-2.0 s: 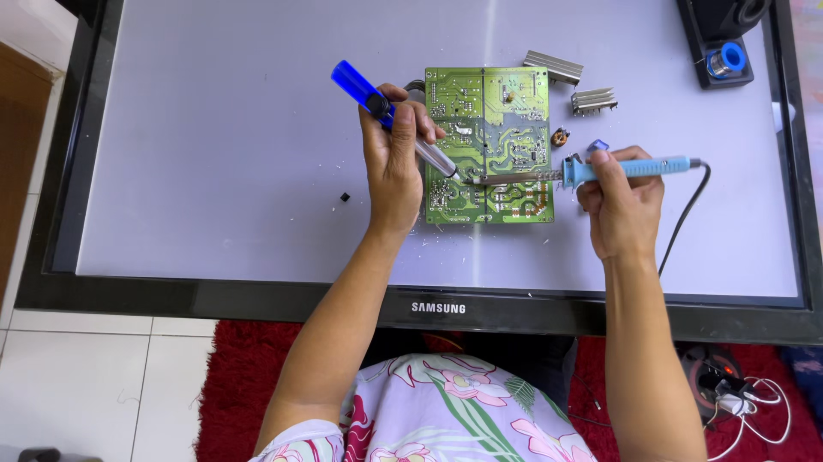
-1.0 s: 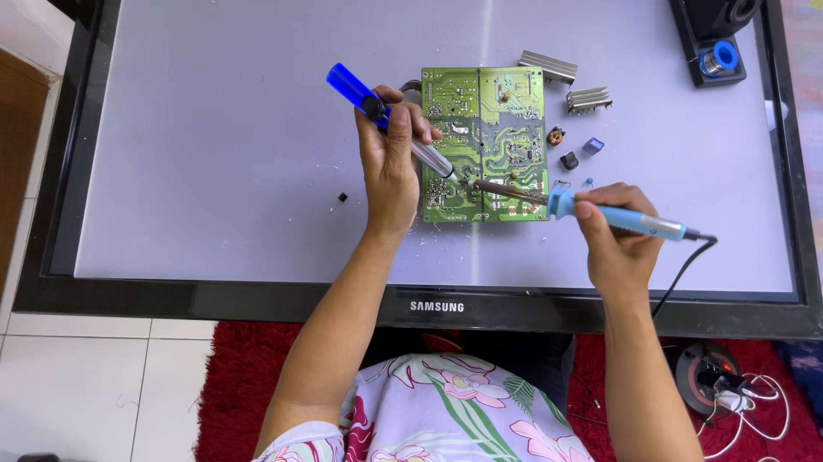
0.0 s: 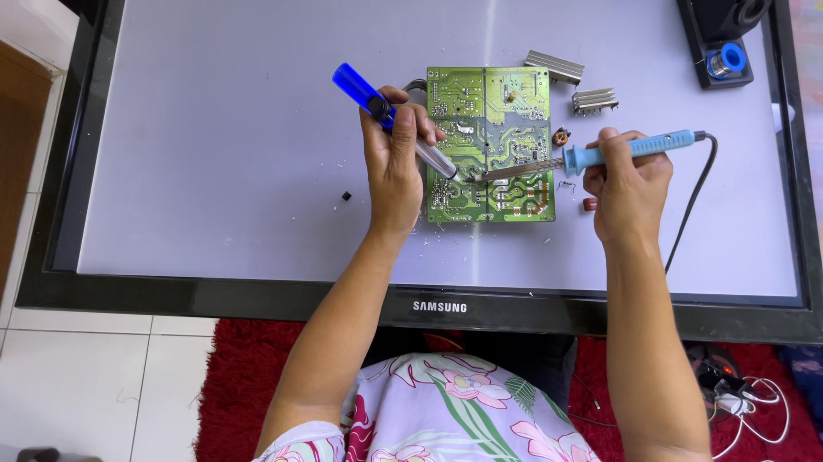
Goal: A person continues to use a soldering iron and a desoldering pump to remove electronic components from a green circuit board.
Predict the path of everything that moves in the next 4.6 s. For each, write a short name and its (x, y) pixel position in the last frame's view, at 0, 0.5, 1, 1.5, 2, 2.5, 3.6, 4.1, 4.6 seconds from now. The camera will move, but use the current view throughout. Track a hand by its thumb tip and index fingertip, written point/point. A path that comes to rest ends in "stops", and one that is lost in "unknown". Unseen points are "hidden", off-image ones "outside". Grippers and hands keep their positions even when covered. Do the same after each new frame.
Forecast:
light blue soldering iron: (584, 158) (584, 164) (583, 165) (584, 160) (582, 148) (586, 170) (583, 175) (580, 181) (580, 181)
right hand: (604, 133)/(595, 156) (612, 137)/(610, 163) (612, 139)/(610, 164) (604, 134)/(606, 158) (596, 114)/(602, 144) (606, 142)/(608, 171) (602, 153)/(597, 171) (601, 160)/(597, 177) (599, 159)/(596, 179)

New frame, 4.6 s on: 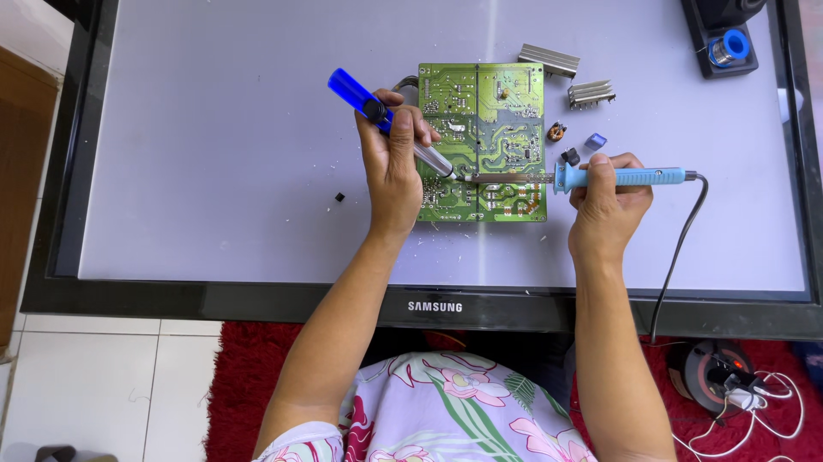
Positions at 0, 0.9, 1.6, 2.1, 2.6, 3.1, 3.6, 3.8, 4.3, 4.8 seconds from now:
light blue soldering iron: (576, 177) (576, 178) (601, 177) (581, 179) (580, 178) (579, 180) (576, 173) (576, 166) stops
left hand: (402, 114)/(400, 103) (396, 114)/(397, 103) (421, 121)/(416, 109) (389, 116)/(390, 104) (387, 116)/(390, 106) (388, 114)/(391, 105) (395, 113)/(398, 105) (399, 113)/(402, 108) (397, 116)/(400, 109) (393, 116)/(395, 108)
right hand: (594, 154)/(592, 175) (595, 154)/(593, 175) (632, 159)/(627, 183) (603, 153)/(597, 174) (604, 154)/(599, 173) (603, 156)/(597, 177) (593, 146)/(593, 163) (592, 141)/(596, 164) (598, 139)/(602, 159) (591, 141)/(591, 158)

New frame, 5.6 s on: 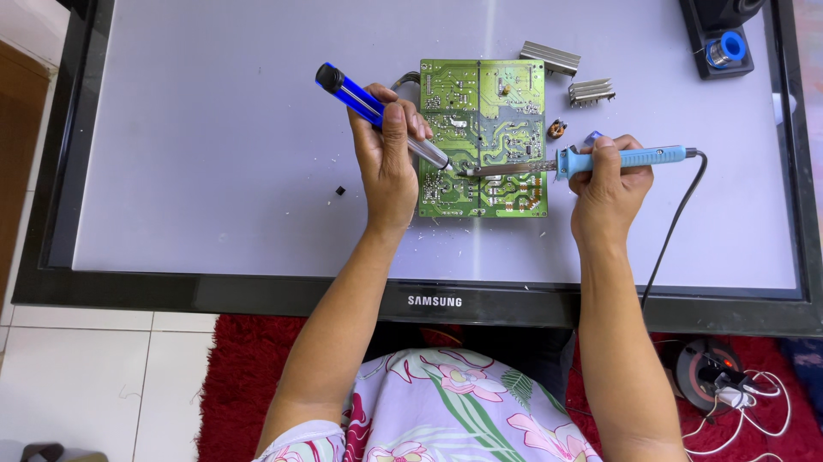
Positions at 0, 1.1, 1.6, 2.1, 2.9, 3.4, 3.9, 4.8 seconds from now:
blue and silver desoldering pump: (386, 119) (381, 121) (380, 121) (381, 120) (393, 121) (397, 121) (397, 119) (409, 125)
light blue soldering iron: (579, 162) (576, 174) (577, 173) (575, 182) (573, 196) (567, 221) (554, 236) (577, 228)
left hand: (394, 108)/(397, 100) (392, 109)/(393, 105) (390, 109)/(391, 105) (393, 110)/(393, 105) (405, 112)/(405, 105) (407, 110)/(407, 107) (409, 110)/(409, 104) (425, 117)/(424, 109)
right hand: (599, 137)/(594, 159) (580, 146)/(599, 170) (582, 149)/(599, 173) (578, 166)/(601, 180) (574, 182)/(600, 200) (568, 206)/(591, 229) (563, 223)/(575, 247) (589, 212)/(599, 237)

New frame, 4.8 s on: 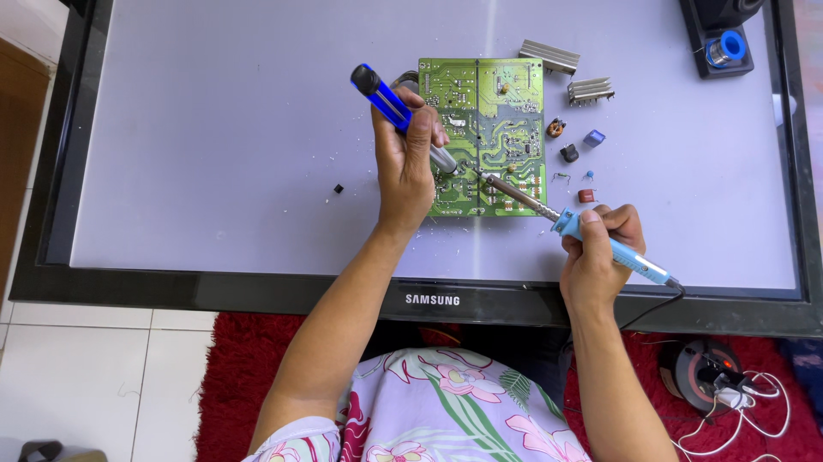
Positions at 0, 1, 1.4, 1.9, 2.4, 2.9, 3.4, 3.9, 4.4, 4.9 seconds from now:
blue and silver desoldering pump: (406, 122) (340, 109) (355, 93) (362, 94) (368, 94) (380, 97) (382, 99) stops
light blue soldering iron: (575, 227) (579, 169) (578, 180) (576, 180) (575, 184) (579, 153) (576, 169) (578, 170) (576, 171) (574, 177)
left hand: (422, 115)/(422, 107) (296, 77)/(340, 118) (334, 79)/(360, 84) (353, 82)/(369, 80) (365, 83)/(376, 82) (380, 87)/(392, 89) stops
right hand: (588, 211)/(598, 236) (586, 149)/(605, 173) (586, 162)/(603, 180) (584, 162)/(605, 181) (582, 165)/(606, 186) (576, 135)/(608, 152) (577, 151)/(607, 170) (584, 149)/(607, 172) (583, 151)/(606, 171) (578, 160)/(602, 176)

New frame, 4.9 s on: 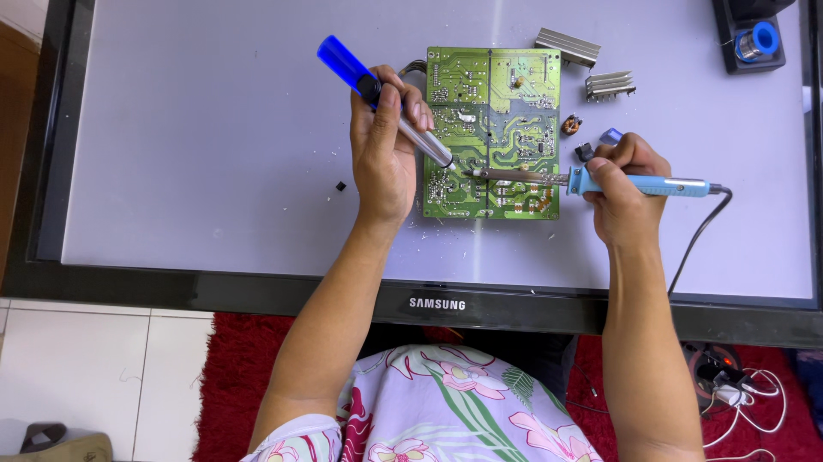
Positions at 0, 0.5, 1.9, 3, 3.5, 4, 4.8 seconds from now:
blue and silver desoldering pump: (387, 104) (394, 104) (389, 109) (389, 107) (387, 107) (398, 109) (407, 112)
left hand: (391, 92)/(399, 88) (409, 97)/(410, 88) (396, 96)/(401, 88) (396, 96)/(401, 86) (397, 96)/(400, 87) (410, 99)/(413, 91) (430, 106)/(425, 94)

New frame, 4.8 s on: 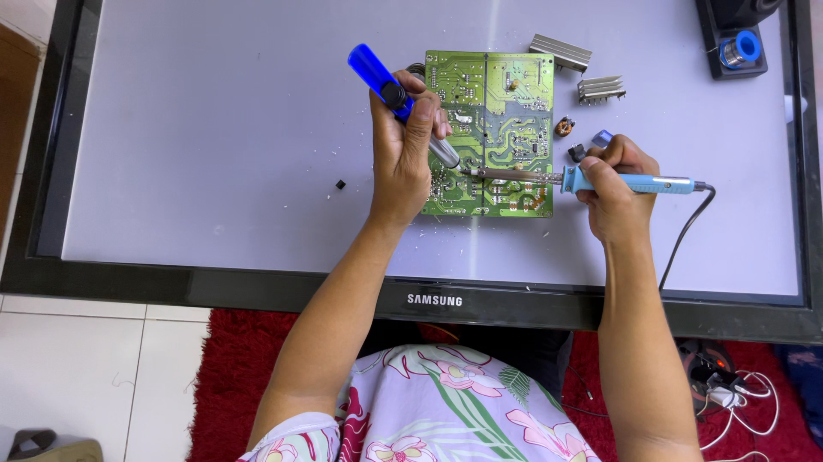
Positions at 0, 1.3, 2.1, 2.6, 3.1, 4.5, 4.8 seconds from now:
blue and silver desoldering pump: (406, 109) (401, 107) (443, 112) (357, 118) (386, 103) (386, 99) (393, 100)
light blue soldering iron: (583, 180) (581, 182) (617, 170) (604, 171) (590, 169) (584, 171) (582, 172)
left hand: (429, 103)/(424, 92) (423, 101)/(418, 91) (472, 122)/(475, 113) (298, 106)/(365, 135) (372, 82)/(389, 91) (398, 92)/(392, 77) (405, 93)/(396, 73)
right hand: (588, 162)/(614, 179) (586, 163)/(610, 181) (627, 153)/(648, 177) (613, 152)/(633, 175) (596, 149)/(617, 171) (588, 155)/(614, 171) (586, 156)/(611, 174)

